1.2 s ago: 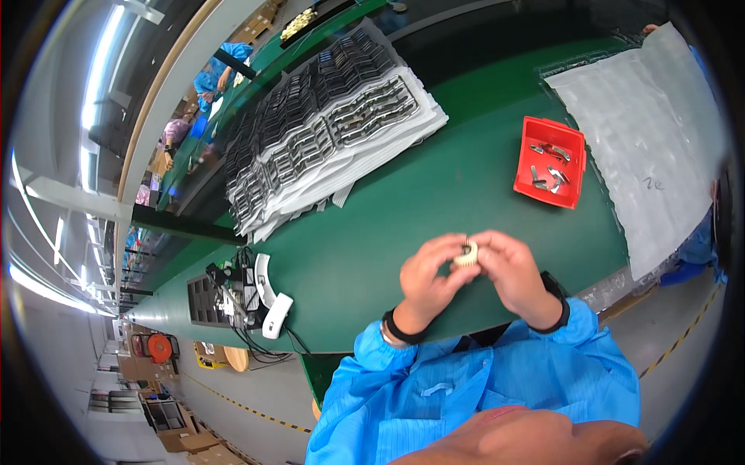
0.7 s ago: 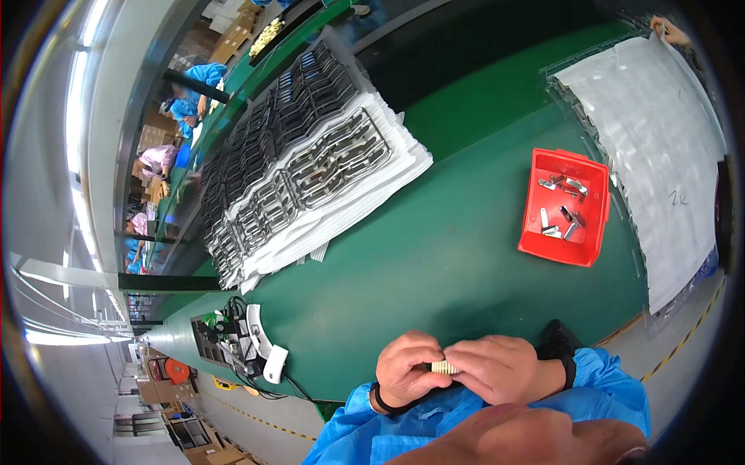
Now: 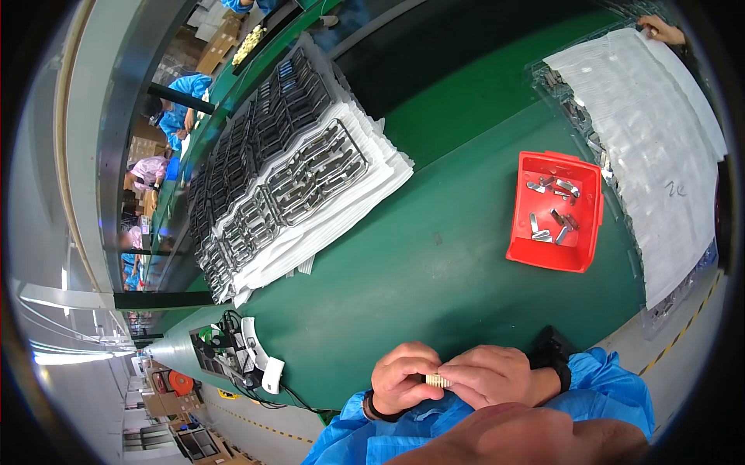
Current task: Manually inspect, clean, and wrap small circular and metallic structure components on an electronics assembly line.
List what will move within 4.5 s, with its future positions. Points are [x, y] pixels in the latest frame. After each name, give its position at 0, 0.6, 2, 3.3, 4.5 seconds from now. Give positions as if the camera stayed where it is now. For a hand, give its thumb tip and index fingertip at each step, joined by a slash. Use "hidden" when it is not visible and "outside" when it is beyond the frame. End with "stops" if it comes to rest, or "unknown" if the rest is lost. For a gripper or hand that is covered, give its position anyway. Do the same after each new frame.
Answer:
small cream plastic gear: [438, 380] [437, 383] [438, 380] [448, 321] [457, 330]
left hand: [444, 399]/[435, 371] [448, 390]/[434, 374] [448, 390]/[436, 370] [450, 335]/[437, 315] [452, 338]/[450, 326]
right hand: [444, 385]/[445, 377] [442, 387]/[446, 381] [441, 384]/[439, 375] [463, 348]/[461, 315] [465, 339]/[464, 322]

